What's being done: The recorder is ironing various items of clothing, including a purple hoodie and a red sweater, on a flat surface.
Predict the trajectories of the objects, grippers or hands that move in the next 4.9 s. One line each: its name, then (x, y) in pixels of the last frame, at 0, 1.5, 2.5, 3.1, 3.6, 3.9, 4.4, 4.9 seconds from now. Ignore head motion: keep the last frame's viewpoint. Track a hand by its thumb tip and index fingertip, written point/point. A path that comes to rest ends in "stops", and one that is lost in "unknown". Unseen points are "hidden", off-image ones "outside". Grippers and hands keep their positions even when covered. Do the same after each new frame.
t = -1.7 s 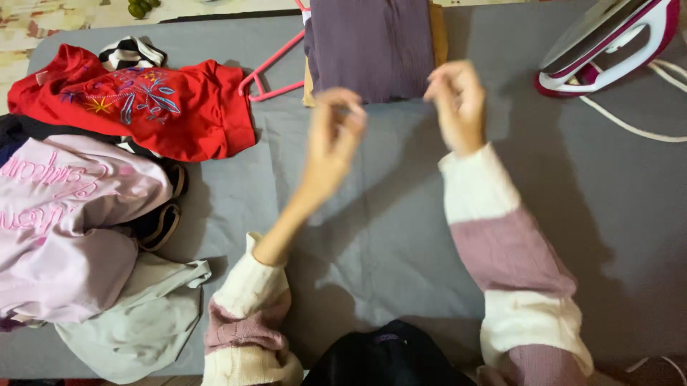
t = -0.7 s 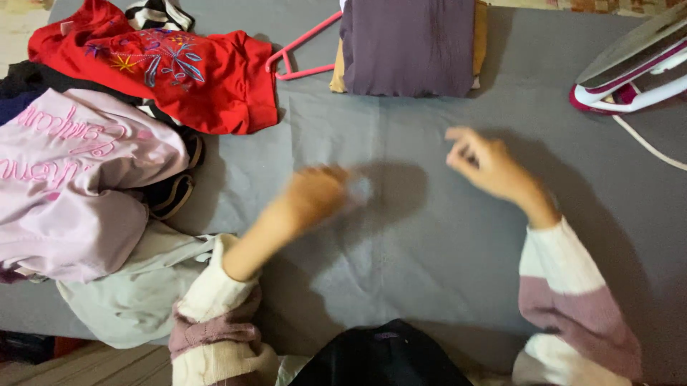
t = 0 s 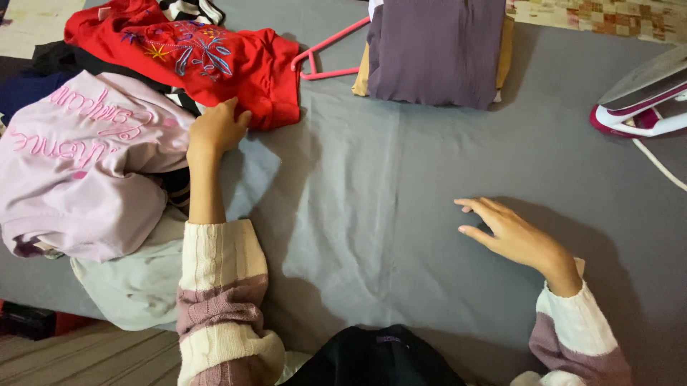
red embroidered sweater: (191, 58) (483, 158) (412, 178) (407, 175) (408, 176) (408, 176) (408, 182) (437, 163)
left hand: (247, 114)/(234, 96) (360, 187)/(354, 140) (317, 141)/(316, 122) (351, 174)/(349, 166) (354, 169)/(354, 161) (392, 201)/(390, 165) (393, 189)/(381, 164) (298, 119)/(310, 89)
right hand: (462, 231)/(459, 203) (636, 199)/(642, 194) (525, 211)/(525, 189) (492, 195)/(505, 160) (504, 184)/(523, 173) (510, 183)/(531, 191) (506, 194)/(519, 176) (635, 200)/(645, 183)

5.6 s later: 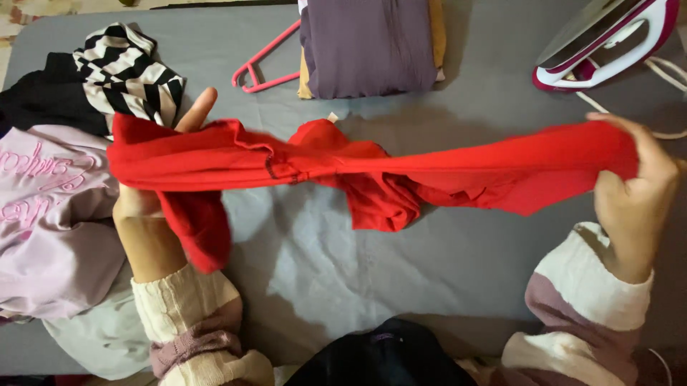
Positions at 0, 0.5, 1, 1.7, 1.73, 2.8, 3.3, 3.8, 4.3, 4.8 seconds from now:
red embroidered sweater: (365, 172) (327, 65) (369, 196) (367, 199) (367, 199) (366, 241) (362, 231) (336, 196) (358, 179) (357, 185)
left hand: (121, 123)/(213, 100) (58, 34)/(109, 7) (172, 307)/(224, 277) (282, 100)/(274, 88) (284, 90)/(278, 84) (341, 198)/(326, 213) (303, 162)/(300, 169) (128, 99)/(130, 69) (206, 55)/(206, 51) (272, 148)/(258, 135)
right hand: (607, 165)/(594, 118) (572, 63)/(572, 22) (537, 247)/(513, 224) (464, 143)/(462, 119) (460, 143)/(457, 118) (476, 200)/(475, 185) (494, 180)/(487, 169) (482, 191)/(487, 173) (529, 125)/(531, 121) (459, 143)/(472, 136)

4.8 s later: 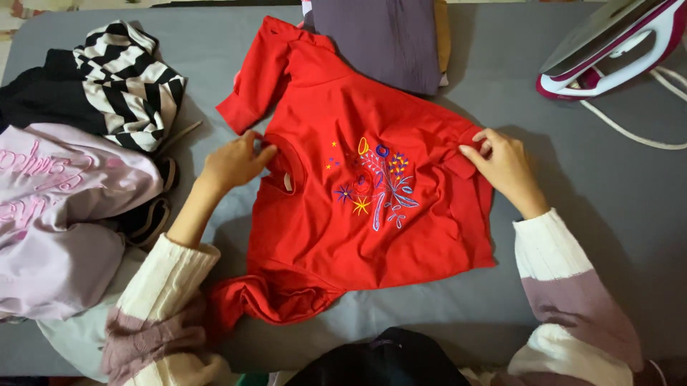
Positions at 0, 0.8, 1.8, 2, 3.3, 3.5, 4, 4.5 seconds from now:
red embroidered sweater: (360, 188) (363, 191) (362, 203) stops
left hand: (274, 149)/(260, 135) (278, 270)/(265, 216) (249, 259)/(242, 232) (267, 188)/(253, 156) (323, 203)/(306, 152) (326, 247)/(305, 188) (310, 308)/(296, 229) (284, 238)/(261, 198)
right hand: (464, 148)/(477, 141) (472, 203)/(487, 173) (514, 238)/(518, 217) (504, 177)/(510, 154) (430, 185)/(449, 138) (419, 249)/(429, 184) (433, 294)/(439, 220) (490, 195)/(496, 162)

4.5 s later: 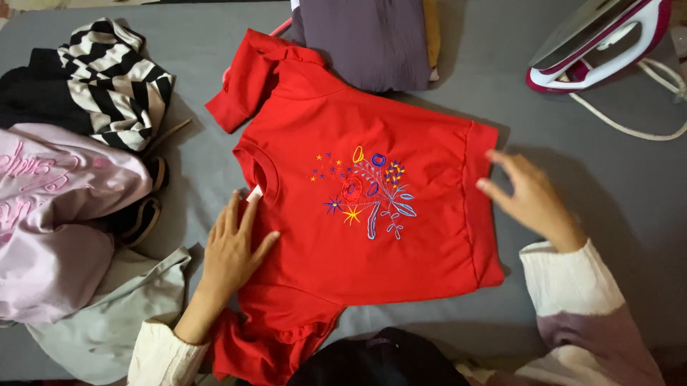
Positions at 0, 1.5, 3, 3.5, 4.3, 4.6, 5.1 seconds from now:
white and magenta iron: (599, 45) (602, 51) (378, 215) (405, 191) (385, 225) (381, 243) (378, 242)
left hand: (276, 235)/(252, 195) (248, 228)/(240, 191) (274, 261)/(256, 207) (261, 233)/(247, 201) (259, 224)/(264, 200) stops
right hand: (481, 188)/(486, 155) (621, 68)/(660, 61) (387, 227)/(391, 192) (418, 193)/(432, 160) (401, 232)/(413, 199) (396, 262)/(397, 225) (390, 254)/(398, 218)

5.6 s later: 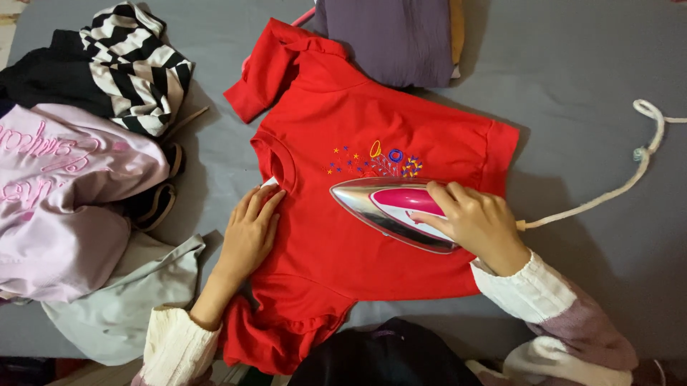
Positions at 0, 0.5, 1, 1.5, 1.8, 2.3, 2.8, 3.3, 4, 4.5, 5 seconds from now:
white and magenta iron: (411, 211) (402, 227) (408, 224) (421, 196) (417, 202) (406, 218) (413, 211) (411, 212) (398, 242) (418, 200) (402, 233)
right hand: (416, 218)/(435, 183) (405, 246)/(417, 209) (416, 230)/(429, 198) (422, 206)/(443, 174) (426, 205)/(443, 174) (416, 233)/(426, 198) (424, 219)/(434, 185) (419, 226)/(428, 190) (406, 261)/(413, 224) (426, 208)/(438, 174) (411, 250)/(420, 213)

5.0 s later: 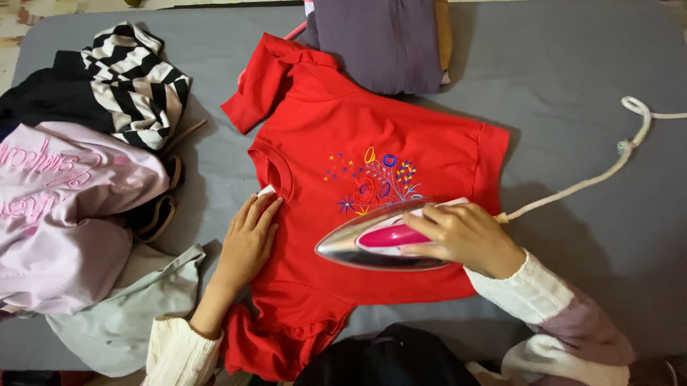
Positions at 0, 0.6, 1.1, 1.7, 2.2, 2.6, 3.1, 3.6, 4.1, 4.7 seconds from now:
white and magenta iron: (397, 237) (402, 226) (402, 219) (392, 243) (408, 208) (392, 244) (416, 200) (394, 247) (419, 198) (395, 243)
right hand: (407, 253)/(414, 216) (413, 236)/(415, 208) (410, 232)/(418, 197) (399, 263)/(402, 224) (415, 216)/(425, 179) (399, 263)/(401, 224) (421, 209)/(430, 172) (401, 265)/(402, 227) (424, 205)/(434, 171) (404, 264)/(406, 226)

